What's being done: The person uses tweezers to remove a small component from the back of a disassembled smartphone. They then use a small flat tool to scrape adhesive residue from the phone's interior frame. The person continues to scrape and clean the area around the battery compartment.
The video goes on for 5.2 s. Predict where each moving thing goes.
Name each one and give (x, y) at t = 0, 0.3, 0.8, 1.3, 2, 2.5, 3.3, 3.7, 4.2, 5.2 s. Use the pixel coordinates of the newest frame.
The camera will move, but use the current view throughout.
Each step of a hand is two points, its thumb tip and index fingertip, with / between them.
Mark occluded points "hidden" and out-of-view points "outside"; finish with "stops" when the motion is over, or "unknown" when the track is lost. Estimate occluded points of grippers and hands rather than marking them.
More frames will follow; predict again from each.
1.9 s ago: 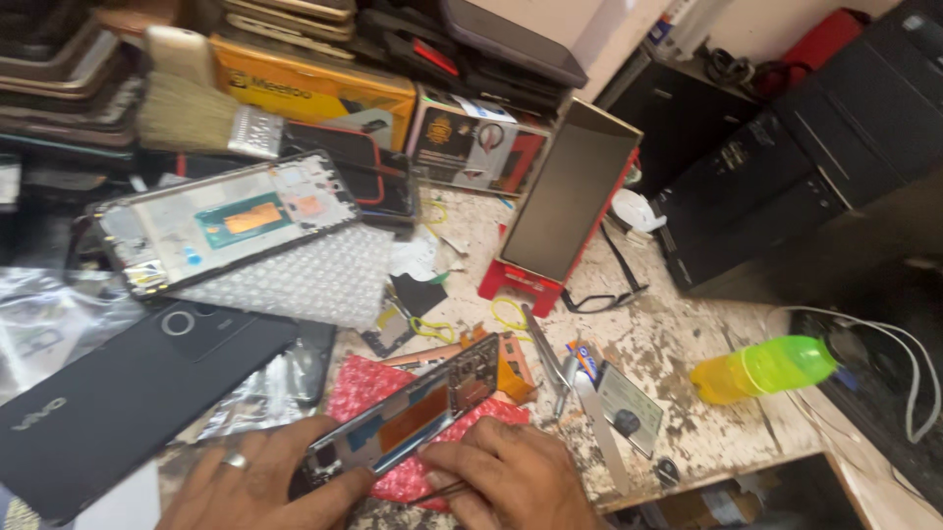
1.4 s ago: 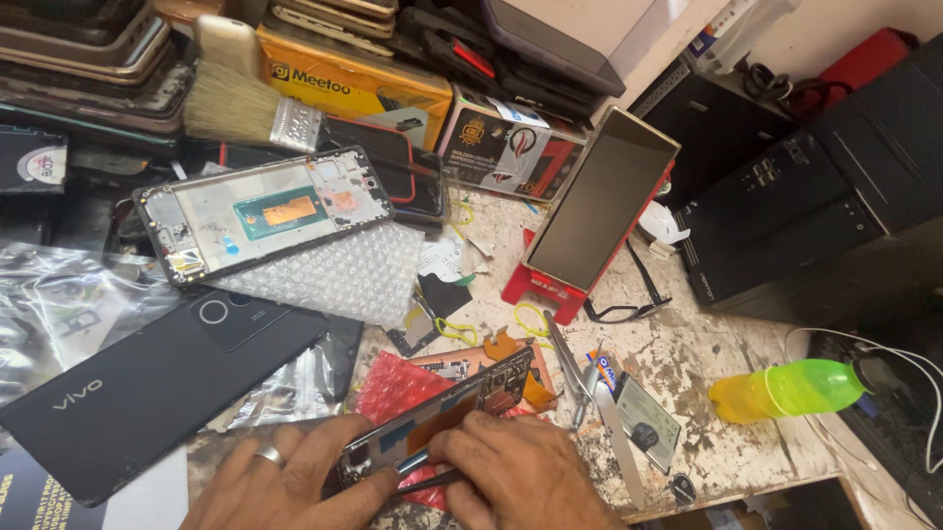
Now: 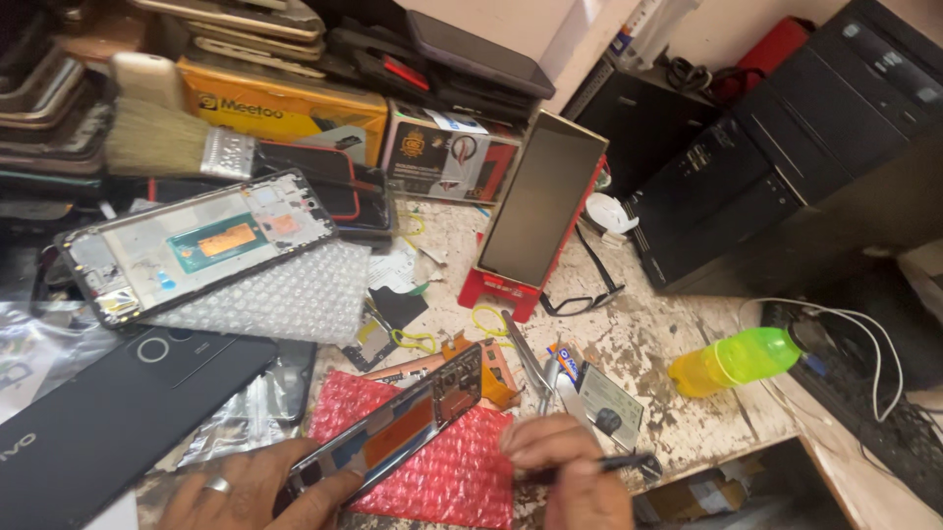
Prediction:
smartphone mid-frame with orange and blue patches: (386, 431) (362, 433) (351, 435) (360, 432) (391, 429) (410, 433) (397, 443) (399, 440) (407, 438) (430, 430)
black tweezers: (589, 468) (538, 464) (501, 472) (500, 462) (555, 476) (615, 492) (564, 438) (523, 437) (520, 408) (520, 408)
left hand: (332, 515)/(343, 480) (305, 521)/(330, 483) (305, 484)/(295, 474) (312, 508)/(319, 482) (333, 524)/(345, 480) (353, 523)/(367, 493) outside/(360, 500) (342, 529)/(360, 498) (350, 525)/(369, 495) (374, 523)/(388, 480)
right hand: (541, 453)/(509, 451) (513, 457)/(506, 452) (458, 475)/(472, 458) (459, 463)/(472, 450) outside (584, 522)/(557, 514) (558, 453)/(567, 386) (514, 456)/(542, 374) (509, 449)/(506, 418) (473, 499)/(438, 470)

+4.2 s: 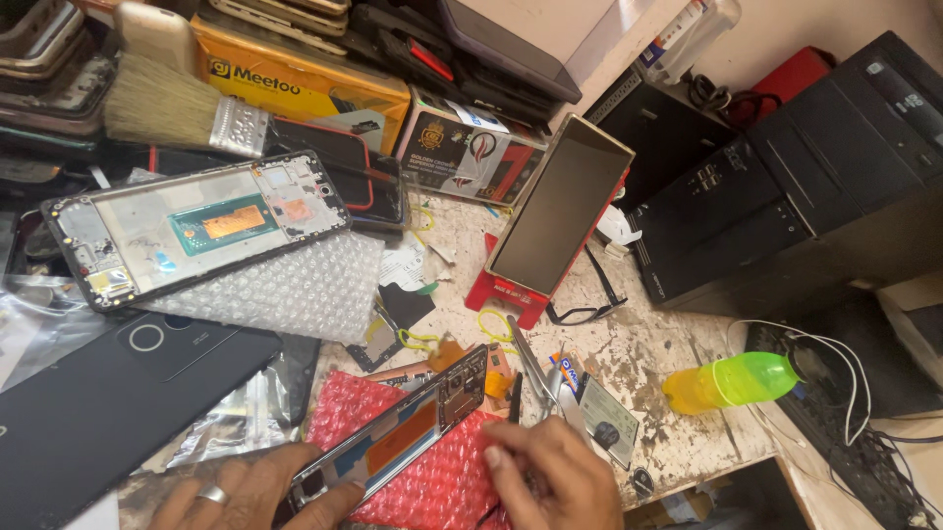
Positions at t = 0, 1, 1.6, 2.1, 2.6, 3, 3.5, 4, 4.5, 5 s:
smartphone mid-frame with orange and blue patches: (389, 436) (417, 430) (423, 426) (419, 424) (412, 417) (412, 417) (416, 416) (414, 418) (406, 415) (406, 417)
left hand: (324, 523)/(346, 492) (353, 523)/(370, 480) (354, 526)/(365, 481) (352, 522)/(369, 470) (344, 521)/(363, 465) (341, 519)/(363, 467) (347, 519)/(367, 462) (342, 524)/(365, 464) (334, 518)/(355, 428) (332, 516)/(349, 416)
right hand: (495, 453)/(493, 422) (455, 503)/(423, 472) (430, 527)/(395, 507) (437, 520)/(395, 502) (427, 521)/(385, 497) outside/(380, 498) (426, 513)/(392, 496) (431, 528)/(387, 500) (408, 508)/(387, 495) (417, 521)/(376, 495)

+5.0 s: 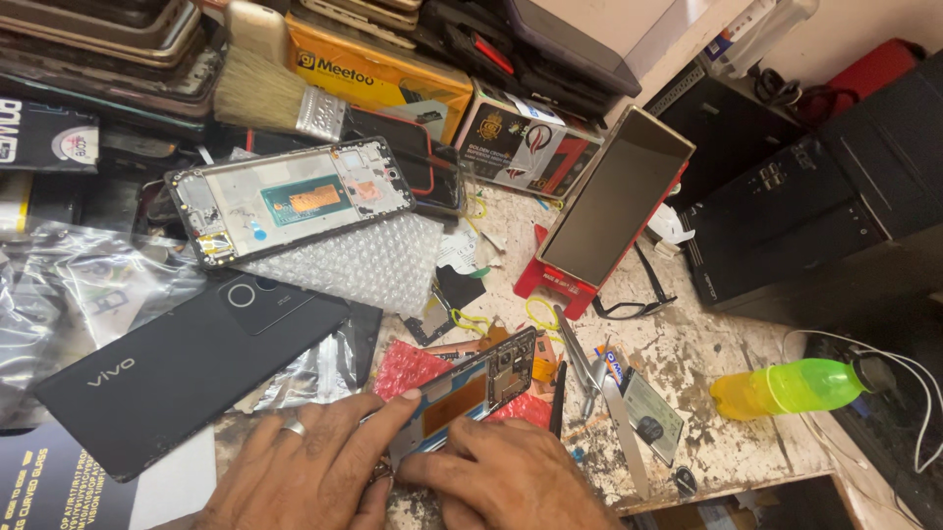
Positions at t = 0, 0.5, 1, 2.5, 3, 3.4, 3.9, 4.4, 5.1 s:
smartphone mid-frame with orange and blue patches: (448, 400) (450, 400) (435, 400) (419, 411) (426, 409) (420, 406) (423, 399) (457, 397) (461, 402)
small black flex cable strip: hidden hidden hidden hidden hidden (526, 497) (438, 453) hidden hidden
left hand: (374, 487)/(395, 393) (372, 481)/(398, 403) (355, 479)/(389, 414) (349, 505)/(372, 464) (354, 500)/(376, 462) (349, 488)/(387, 446) (353, 480)/(392, 429) (390, 486)/(418, 432) (388, 501)/(401, 463)
right hand: (454, 499)/(417, 469) (478, 479)/(446, 442) (493, 457)/(468, 423) (507, 505)/(506, 488) (508, 499)/(512, 492) (519, 482)/(523, 475) (458, 472)/(469, 453) (481, 450)/(465, 435) (494, 458)/(464, 436)

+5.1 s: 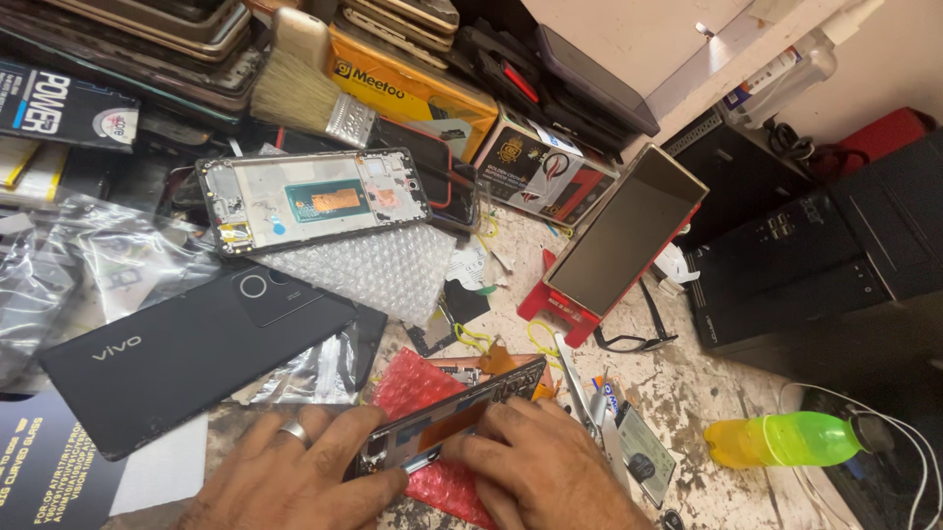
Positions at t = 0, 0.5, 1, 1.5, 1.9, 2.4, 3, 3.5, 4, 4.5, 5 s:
smartphone mid-frame with orange and blue patches: (451, 421) (450, 422) (453, 420) (457, 421) (456, 418) (461, 417) (461, 416) stops
left hand: (366, 517)/(384, 478) (368, 516)/(381, 481) (370, 513)/(382, 482) (373, 509)/(379, 484) (375, 510)/(383, 480) (382, 506)/(382, 483) (379, 506)/(383, 480) (382, 505)/(383, 482) (390, 502)/(386, 475) stops
right hand: (479, 483)/(451, 456) (478, 492)/(441, 464) (463, 500)/(464, 483) (478, 518)/(480, 505) (468, 477)/(456, 459) (471, 473)/(456, 454) (472, 470)/(461, 452) (474, 469)/(462, 448) (491, 470)/(469, 447) stops

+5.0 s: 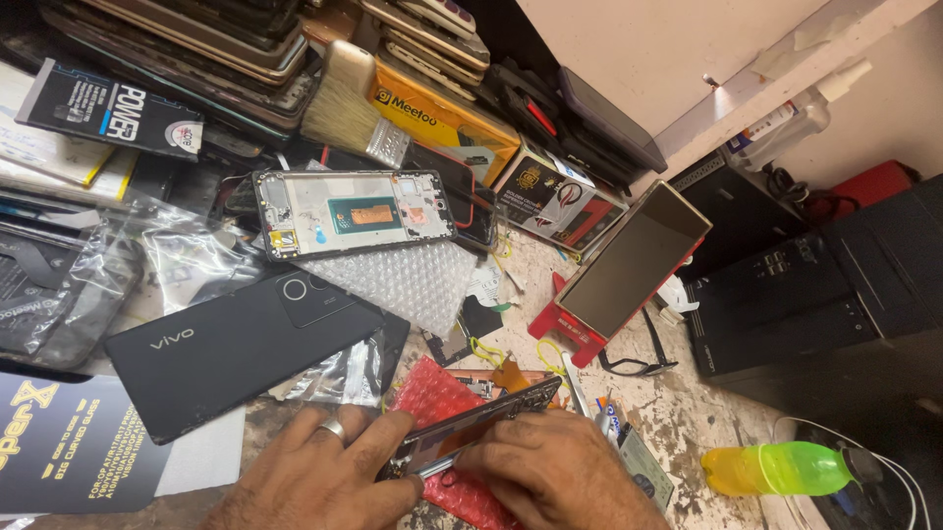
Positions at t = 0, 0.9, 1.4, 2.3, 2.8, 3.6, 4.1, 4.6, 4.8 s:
smartphone mid-frame with orange and blue patches: (470, 431) (464, 432) (465, 431) (456, 434) stops
left hand: (390, 514)/(387, 490) (385, 518)/(385, 495) (387, 517)/(389, 491) (371, 518)/(381, 490) (363, 523)/(377, 495) (366, 519)/(377, 492) stops
right hand: (491, 488)/(466, 465) (487, 491)/(463, 467) (485, 486)/(461, 467) (524, 462)/(513, 436) (478, 467)/(482, 451) (490, 473)/(482, 447) (485, 461)/(487, 446) (479, 467)/(482, 452) (478, 466)/(482, 450)

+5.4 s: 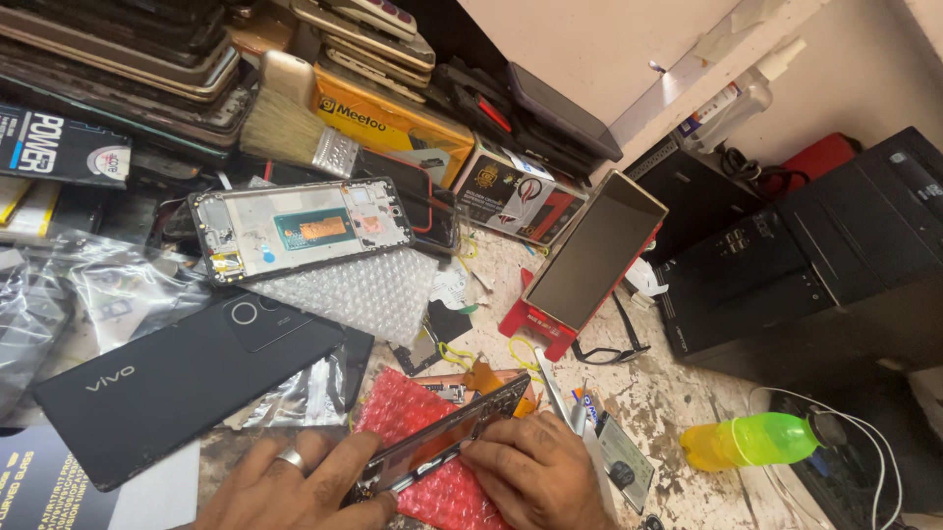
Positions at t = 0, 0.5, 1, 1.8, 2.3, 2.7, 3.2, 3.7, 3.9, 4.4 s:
right hand: (469, 466)/(470, 449) (469, 466)/(471, 448) (468, 465)/(467, 448) (473, 471)/(477, 457) (466, 467)/(469, 448) (470, 475)/(472, 455) (482, 492)/(468, 462) (478, 494)/(462, 466) (475, 498)/(456, 472) (468, 505)/(460, 475)

